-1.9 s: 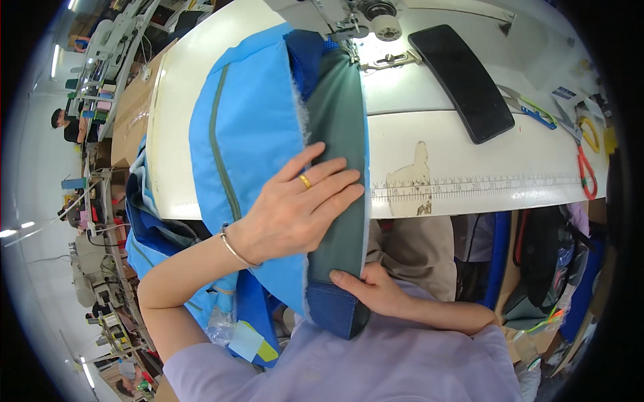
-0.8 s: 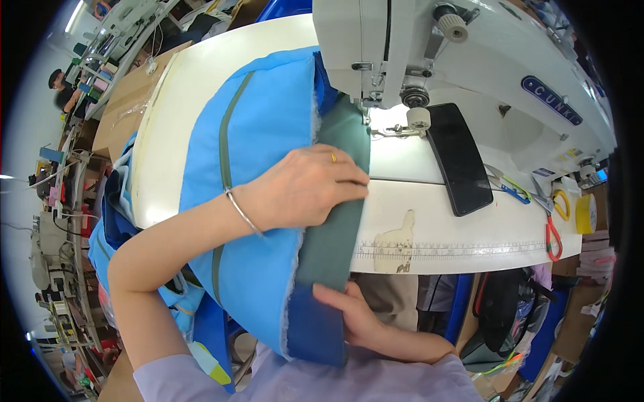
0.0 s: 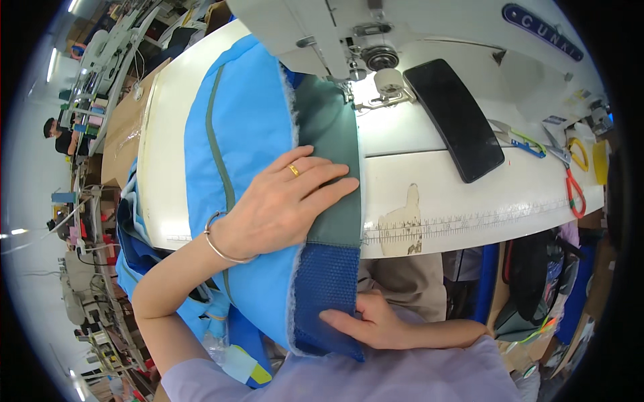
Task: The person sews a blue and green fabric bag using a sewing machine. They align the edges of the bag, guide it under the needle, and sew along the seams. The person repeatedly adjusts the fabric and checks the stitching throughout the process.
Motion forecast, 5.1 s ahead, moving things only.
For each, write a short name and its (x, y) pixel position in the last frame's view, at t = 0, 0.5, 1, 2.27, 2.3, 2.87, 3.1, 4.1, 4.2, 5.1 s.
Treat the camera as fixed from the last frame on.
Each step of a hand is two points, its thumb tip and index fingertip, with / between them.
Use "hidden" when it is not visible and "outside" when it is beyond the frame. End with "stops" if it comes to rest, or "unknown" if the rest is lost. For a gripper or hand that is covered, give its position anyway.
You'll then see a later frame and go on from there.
blue and green fabric bag: (274, 186) (273, 190) (274, 190) (272, 163) (270, 164) (281, 146) (211, 180) (253, 193) (252, 191) (260, 188)
left hand: (312, 198)/(349, 181) (339, 174)/(344, 176) (327, 217)/(355, 198) (340, 157)/(347, 144) (337, 146)/(343, 135) (210, 141)/(206, 158) (106, 161)/(117, 136) (284, 250)/(315, 220) (278, 249)/(311, 219) (345, 193)/(351, 142)
right hand: (321, 317)/(320, 315) (320, 312)/(323, 315) (320, 306)/(323, 306) (345, 242)/(315, 252) (347, 234)/(316, 245) (399, 264)/(382, 259) (320, 261)/(318, 231) (329, 331)/(325, 323) (329, 332)/(325, 324) (339, 344)/(333, 336)

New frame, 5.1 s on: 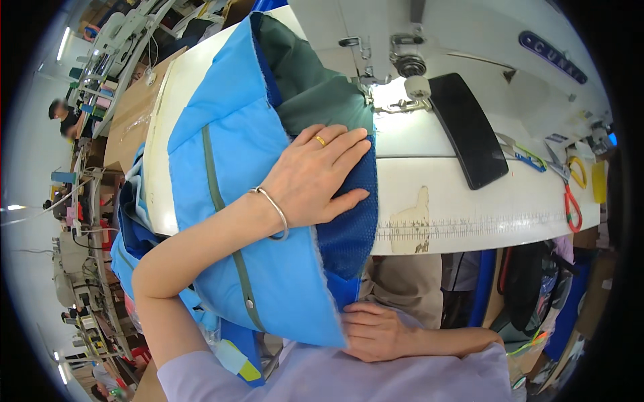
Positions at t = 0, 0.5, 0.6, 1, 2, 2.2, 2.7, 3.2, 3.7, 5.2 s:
blue and green fabric bag: (274, 181) (281, 175) (282, 175) (283, 173) (282, 173) (281, 172) (281, 171) (279, 165) (283, 149) (287, 141)
left hand: (356, 192)/(366, 144) (358, 160)/(369, 118) (358, 158)/(369, 117) (355, 188)/(377, 144) (319, 240)/(335, 218) (312, 236)/(327, 226) (326, 251)/(358, 220) (335, 255)/(365, 222) (339, 212)/(370, 181) (334, 159)/(353, 137)
right hand: (339, 342)/(334, 333) (342, 325)/(341, 312) (341, 325)/(339, 312) (342, 320)/(341, 308) (356, 279)/(347, 261) (354, 282)/(346, 262) (357, 286)/(352, 267) (363, 287)/(352, 269) (374, 255)/(361, 232) (370, 228)/(362, 205)

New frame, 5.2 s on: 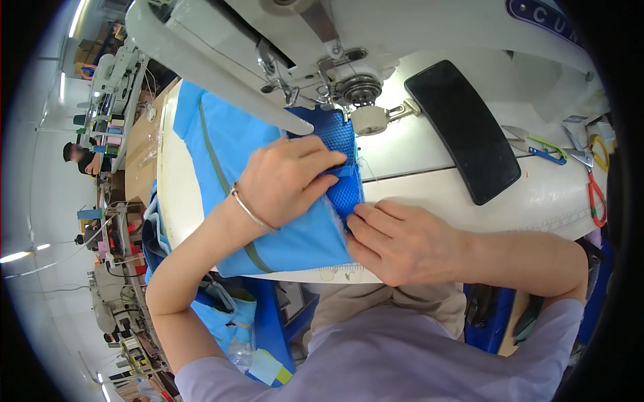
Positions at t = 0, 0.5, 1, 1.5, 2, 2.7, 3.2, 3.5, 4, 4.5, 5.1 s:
blue and green fabric bag: (272, 176) (268, 175) (267, 177) (266, 180) (267, 173) (269, 170) (261, 152) (262, 148) (262, 142) (257, 136) (259, 133)
left hand: (325, 183)/(340, 157) (328, 162)/(342, 147) (324, 171)/(337, 153) (321, 180)/(342, 162) (323, 167)/(339, 155) (321, 186)/(347, 164) (330, 158)/(355, 139) (329, 145)/(354, 129) (328, 140)/(349, 125) (327, 130)/(342, 120) (326, 124)/(341, 114)
right hand: (368, 251)/(357, 229) (372, 250)/(361, 232) (370, 250)/(364, 232) (370, 249)/(363, 231) (374, 248)/(362, 226) (380, 250)/(363, 225) (382, 225)/(368, 205) (374, 217)/(366, 194) (375, 218)/(362, 184) (372, 210)/(362, 173) (399, 85)/(406, 77)

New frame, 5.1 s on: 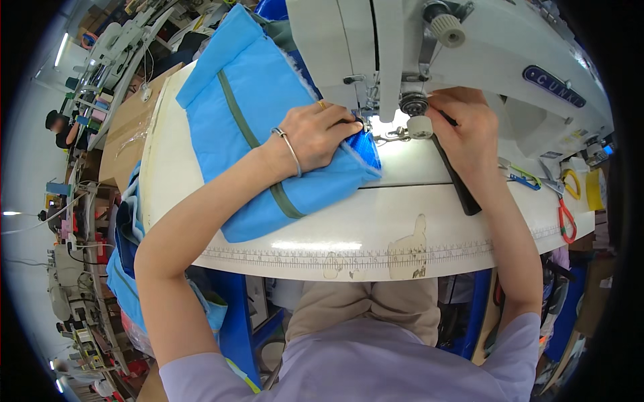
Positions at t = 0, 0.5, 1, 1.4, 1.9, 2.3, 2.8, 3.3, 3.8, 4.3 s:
blue and green fabric bag: (274, 129) (275, 129) (271, 132) (271, 125) (264, 132) (237, 193) (234, 193) (233, 202) (209, 237) (204, 247)
left hand: (338, 134)/(355, 127) (338, 136)/(360, 132) (341, 141)/(362, 136) (347, 135)/(363, 132) (340, 145)/(352, 141) (296, 255)/(310, 247) (289, 252)/(307, 245) (275, 279)/(298, 266) (298, 325)/(318, 321) (297, 352)/(319, 351)
right hand: (418, 110)/(423, 105) (422, 100)/(424, 99) (377, 204)/(381, 195) (383, 206)/(378, 195) (392, 192)/(386, 184) (388, 206)/(383, 199) (383, 213)/(381, 207) (394, 293)/(389, 295) (302, 319)/(293, 304) (314, 331)/(296, 321)

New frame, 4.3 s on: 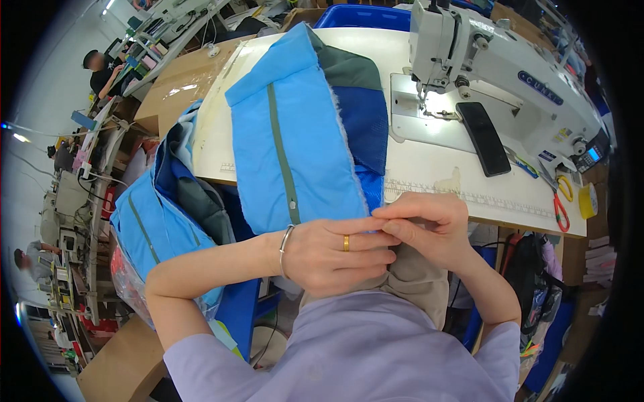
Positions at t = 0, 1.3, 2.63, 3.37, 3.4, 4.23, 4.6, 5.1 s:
blue and green fabric bag: (307, 136) (309, 136) (329, 171) (352, 152) (353, 151) (345, 145) (342, 138) (347, 143)
left hand: (353, 268)/(376, 265) (229, 19)/(234, 18) (362, 128)/(375, 110) (401, 114)/(403, 104) (402, 113)/(402, 104) (365, 129)/(385, 126) (372, 129)/(387, 128) (406, 137)/(410, 120)
right hand: (386, 226)/(374, 211) (421, 221)/(428, 190) (387, 216)/(369, 226) (382, 235)/(381, 248) (383, 232)/(382, 245) (442, 172)/(434, 161) (393, 113)/(383, 129) (427, 137)/(421, 125)

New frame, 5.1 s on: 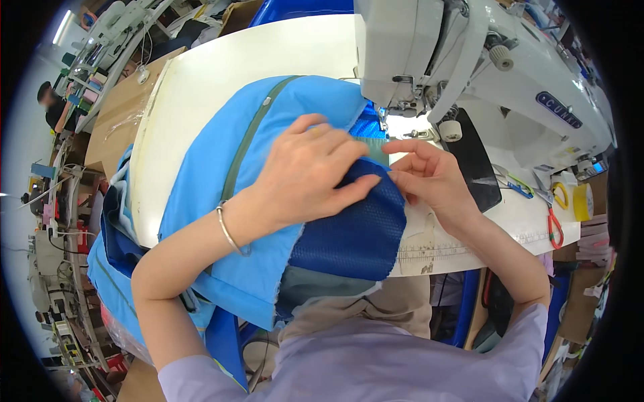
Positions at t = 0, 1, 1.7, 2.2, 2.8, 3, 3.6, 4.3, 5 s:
blue and green fabric bag: (282, 201) (289, 192) (287, 191) (288, 198) (296, 196) (300, 199) (293, 194) stops
left hand: (360, 179)/(363, 156) (364, 191)/(369, 183) (353, 137)/(357, 132) (354, 151)/(354, 142) (344, 157)/(366, 144) (339, 158)/(359, 145) (351, 147)/(359, 139) (349, 157)/(364, 145) (350, 146)/(340, 146)
right hand: (390, 174)/(381, 154) (388, 190)/(389, 176) (381, 228)/(379, 214) (375, 256)/(378, 243) (360, 249)/(360, 229) (358, 250)/(352, 226) (362, 212)/(372, 177) (375, 212)/(376, 192) (358, 230)/(358, 207)

